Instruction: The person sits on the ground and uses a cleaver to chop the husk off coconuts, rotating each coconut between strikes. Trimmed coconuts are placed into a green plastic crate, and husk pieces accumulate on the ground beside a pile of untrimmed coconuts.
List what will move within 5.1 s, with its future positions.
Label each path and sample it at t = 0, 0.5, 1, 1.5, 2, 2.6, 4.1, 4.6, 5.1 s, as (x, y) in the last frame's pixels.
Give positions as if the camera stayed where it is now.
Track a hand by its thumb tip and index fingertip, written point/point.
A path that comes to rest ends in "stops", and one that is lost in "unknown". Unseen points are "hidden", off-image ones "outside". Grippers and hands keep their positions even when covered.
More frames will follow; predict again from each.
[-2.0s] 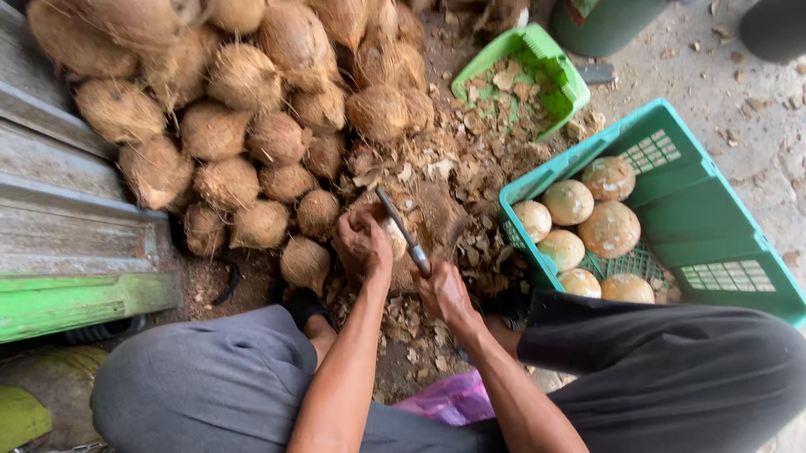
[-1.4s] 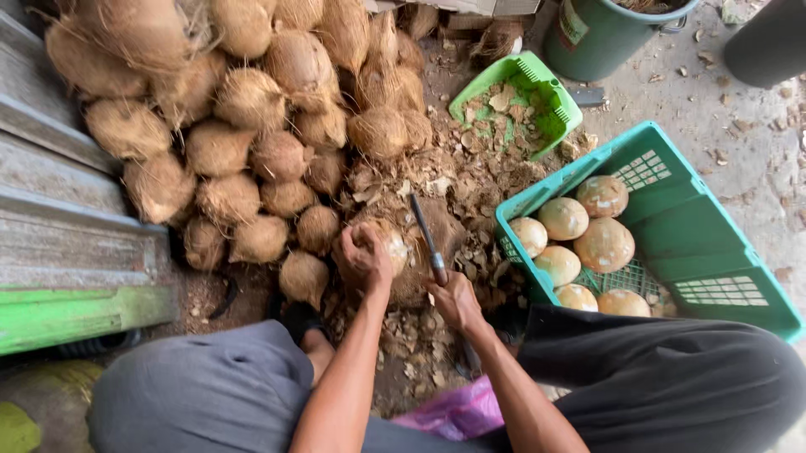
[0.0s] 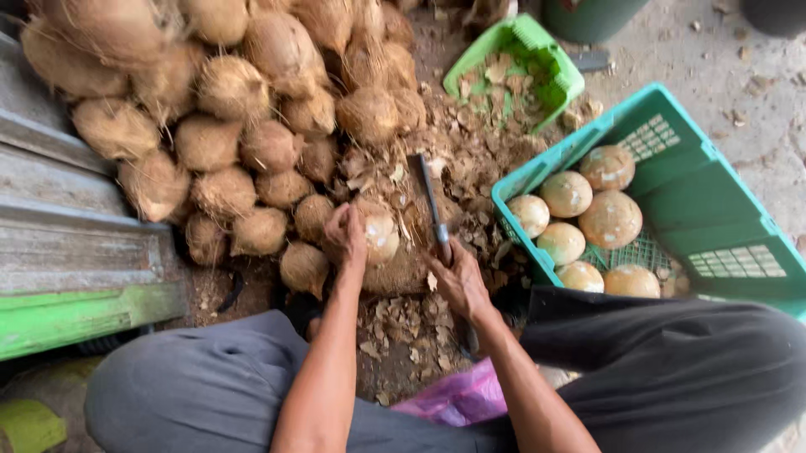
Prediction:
partly shelled coconut: (374, 234) (385, 231) (388, 233) (393, 233) (386, 232) (387, 233) (385, 233) (389, 233) (382, 230)
cleaver with dark handle: (437, 220) (410, 238) (423, 238) (422, 239) (444, 214) (431, 234) (406, 243) (411, 242) (431, 245)
left hand: (353, 205)/(353, 209) (358, 205)/(364, 216) (362, 209)/(361, 213) (366, 208)/(364, 216) (369, 205)/(367, 210) (363, 212)/(362, 215) (348, 208)/(362, 224) (354, 210)/(363, 219) (360, 198)/(362, 204)
right hand: (425, 256)/(438, 262) (420, 270)/(432, 276) (426, 269)/(445, 286) (426, 272)/(432, 287) (428, 257)/(442, 275) (417, 265)/(434, 283) (420, 273)/(428, 283) (423, 271)/(434, 281) (436, 279)/(455, 287)

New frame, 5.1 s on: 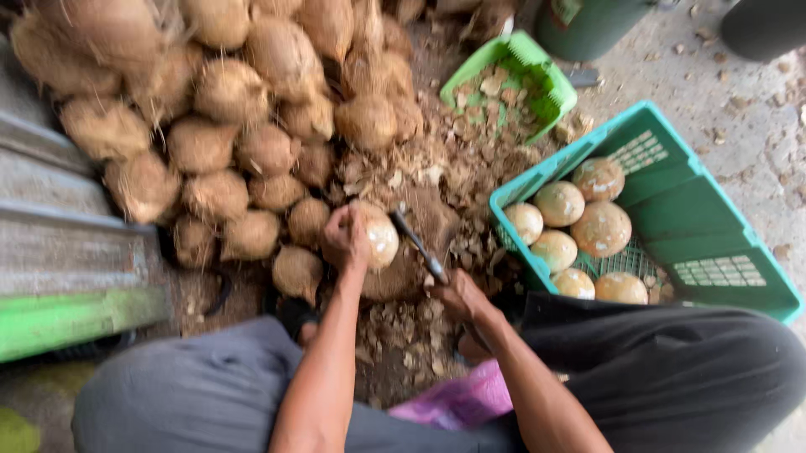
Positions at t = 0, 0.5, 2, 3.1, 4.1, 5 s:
cleaver with dark handle: (423, 252) (440, 217) (404, 245) (418, 242) (426, 247) (413, 242)
left hand: (354, 203)/(355, 209) (360, 209)/(355, 210) (358, 217)/(350, 219) (372, 215)/(359, 218) (357, 207)/(352, 219) (343, 214)/(349, 231)
right hand: (427, 285)/(446, 294) (426, 251)/(436, 262) (404, 273)/(418, 292) (410, 272)/(420, 285) (422, 278)/(432, 293) (419, 272)/(421, 288)

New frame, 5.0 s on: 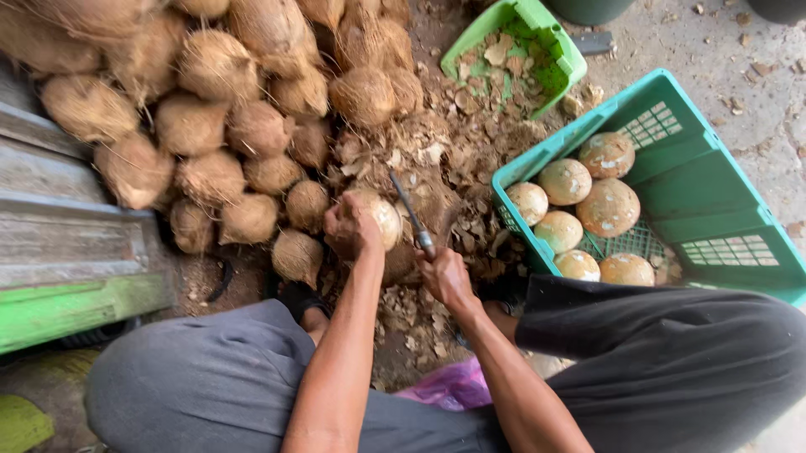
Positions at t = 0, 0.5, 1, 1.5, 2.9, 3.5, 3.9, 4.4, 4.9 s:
partly shelled coconut: (377, 220) (371, 225) (352, 222) (368, 221) (371, 210) (374, 206) (371, 210) (366, 214) (362, 213)
cleaver with dark handle: (416, 223) (416, 219) (462, 192) (416, 211) (384, 236) (391, 227) (442, 211) (418, 214) (418, 214)
left hand: (344, 195)/(350, 212) (354, 195)/(344, 205) (351, 202)/(308, 198) (367, 197)/(331, 196) (346, 198)/(353, 222) (347, 196)/(351, 199) (341, 190)/(333, 218) (378, 199)/(322, 198) (382, 206)/(332, 188)
right hand: (422, 253)/(424, 269) (412, 251)/(427, 267) (446, 223)/(446, 228) (410, 246)/(421, 257) (410, 263)/(414, 263) (417, 253)/(420, 259) (427, 242)/(436, 258) (415, 248)/(428, 254) (409, 244)/(421, 253)

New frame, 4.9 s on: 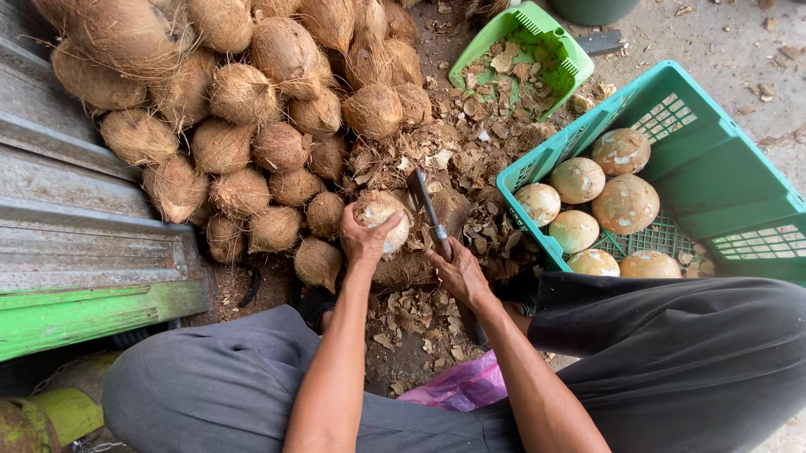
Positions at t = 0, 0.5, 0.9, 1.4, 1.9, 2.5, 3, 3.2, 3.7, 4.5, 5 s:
partly shelled coconut: (380, 221) (384, 224) (386, 223) (388, 227) (387, 223) (389, 222) (389, 224) (389, 224) (385, 226) (390, 221) (403, 217)
cleaver with dark handle: (435, 220) (424, 226) (437, 214) (418, 229) (422, 223) (430, 221) (435, 224) (420, 223) (427, 222) (422, 222) (431, 226)
left hand: (399, 214)/(352, 199) (356, 192)/(365, 206) (356, 194)/(367, 209) (361, 193)/(371, 205) (359, 195)/(373, 212) (358, 195)/(370, 209) (364, 197)/(371, 213) (365, 197)/(372, 211) (366, 197)/(365, 212) (367, 189)/(374, 206) (375, 195)/(385, 207)
right hand: (426, 250)/(439, 259) (423, 254)/(440, 269) (429, 255)/(435, 266) (423, 262)/(426, 275) (422, 254)/(426, 269) (421, 248)/(430, 268) (419, 250)/(431, 267) (418, 255)/(427, 268) (426, 258)/(435, 272) (421, 255)/(440, 272) (435, 254)/(450, 274)

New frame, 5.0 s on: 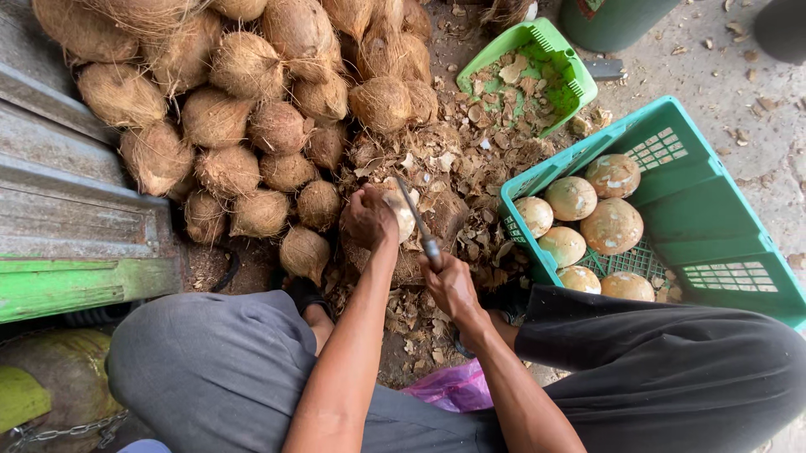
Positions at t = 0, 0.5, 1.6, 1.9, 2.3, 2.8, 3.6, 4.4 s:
cleaver with dark handle: (421, 226) (410, 229) (432, 224) (425, 224) (444, 210) (443, 205) (418, 227) (425, 221)
left hand: (366, 188)/(374, 202) (374, 186)/(375, 202) (378, 188)/(375, 197) (388, 198)/(380, 197) (384, 194)/(374, 194) (373, 197)/(369, 198) (369, 196)/(370, 199) (380, 197)/(369, 195)

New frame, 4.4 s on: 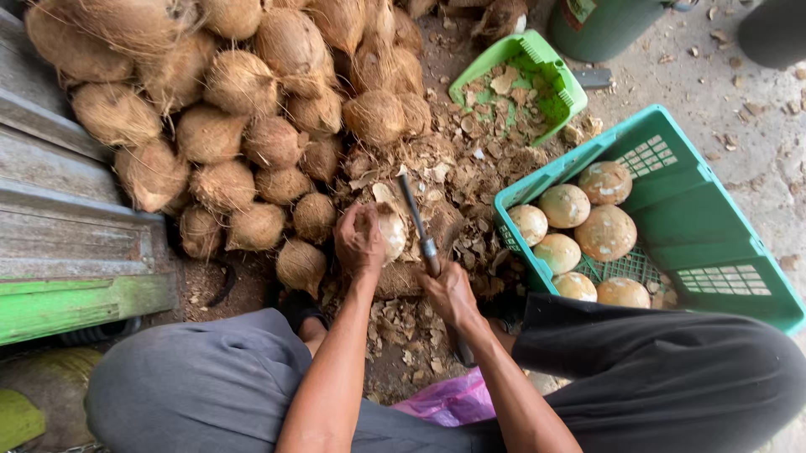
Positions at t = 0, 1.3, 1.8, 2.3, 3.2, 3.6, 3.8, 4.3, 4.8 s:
cleaver with dark handle: (421, 230) (402, 242) (403, 238) (398, 242) (413, 230) (419, 231) (411, 242) (401, 240) (430, 222)
left hand: (375, 207)/(364, 205) (360, 203)/(363, 210) (364, 202)/(363, 209) (373, 206)/(362, 210) (366, 202)/(349, 210) (374, 208)/(352, 209) (377, 203)/(359, 201) (370, 199)/(341, 203) (371, 216)/(360, 201)
right hand: (418, 271)/(433, 286) (415, 267)/(424, 281) (417, 268)/(425, 276) (422, 270)/(424, 278) (409, 266)/(418, 282) (414, 264)/(423, 281) (413, 276)/(421, 287) (400, 270)/(412, 285) (413, 264)/(424, 279)

